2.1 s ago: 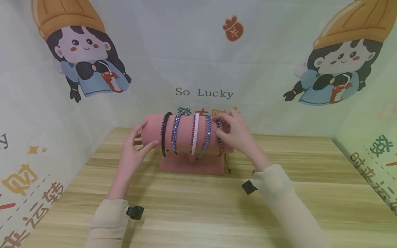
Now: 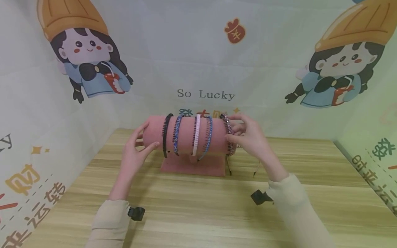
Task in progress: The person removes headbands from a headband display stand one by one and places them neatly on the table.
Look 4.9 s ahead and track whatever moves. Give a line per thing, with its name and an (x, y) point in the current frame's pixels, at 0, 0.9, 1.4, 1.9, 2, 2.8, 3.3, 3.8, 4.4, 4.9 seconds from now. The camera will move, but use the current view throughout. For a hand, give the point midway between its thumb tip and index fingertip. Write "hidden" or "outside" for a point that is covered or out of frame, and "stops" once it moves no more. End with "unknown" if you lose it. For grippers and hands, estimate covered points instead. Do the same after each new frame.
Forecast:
black toothed headband with purple rhinestones: (229, 130) (233, 126) (241, 123) (248, 119) (249, 119) (260, 110) (263, 109) (264, 108) (264, 108) (254, 116)
right hand: (220, 127) (225, 123) (230, 121) (236, 119) (237, 119) (250, 115) (253, 115) (255, 115) (256, 115) (257, 119)

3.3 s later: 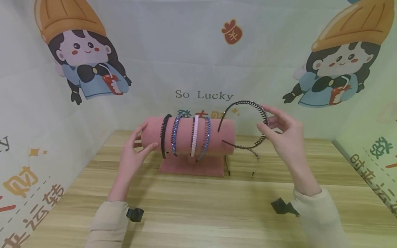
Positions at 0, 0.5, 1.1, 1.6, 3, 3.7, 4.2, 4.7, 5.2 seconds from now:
black toothed headband with purple rhinestones: (260, 109) (261, 108) (261, 108) (252, 116) (271, 130) (278, 131) (280, 135) (279, 140) (275, 141)
right hand: (250, 115) (252, 115) (254, 115) (255, 119) (266, 129) (273, 131) (274, 134) (273, 139) (271, 141)

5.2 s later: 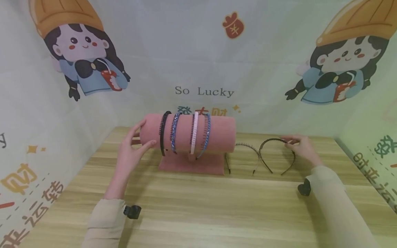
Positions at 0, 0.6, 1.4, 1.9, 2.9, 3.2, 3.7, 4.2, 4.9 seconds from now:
black toothed headband with purple rhinestones: (277, 139) (276, 142) (275, 147) stops
right hand: (272, 139) (274, 144) (273, 149) (275, 152) (276, 152) (276, 152) (277, 151) stops

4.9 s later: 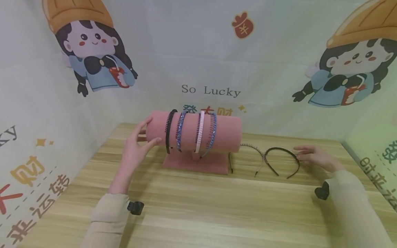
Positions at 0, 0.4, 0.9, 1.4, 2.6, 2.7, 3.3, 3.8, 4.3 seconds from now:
right hand: (283, 150) (281, 138) (272, 124) (258, 113) (211, 116) (210, 116) (204, 123) (202, 125) (205, 127)

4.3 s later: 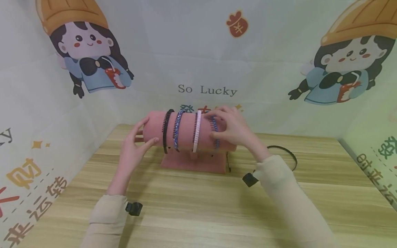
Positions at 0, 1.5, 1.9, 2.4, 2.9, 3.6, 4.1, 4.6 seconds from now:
light blue beaded headband: (216, 128) (226, 123) (228, 122) (231, 119) (238, 111) (250, 104) (256, 101) (266, 95)
right hand: (202, 126) (215, 120) (218, 120) (221, 119) (225, 113) (236, 107) (242, 105) (252, 100)

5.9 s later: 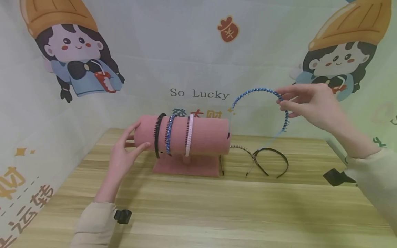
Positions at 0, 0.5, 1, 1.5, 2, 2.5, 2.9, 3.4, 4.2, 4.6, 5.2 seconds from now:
light blue beaded headband: (272, 92) (279, 105) (292, 124) (305, 127) (309, 133) (311, 143) (310, 145) (311, 147) (305, 150) stops
right hand: (268, 100) (277, 109) (284, 124) (297, 127) (302, 134) (302, 143) (301, 144) (301, 144) (300, 148) (299, 150) (295, 150)

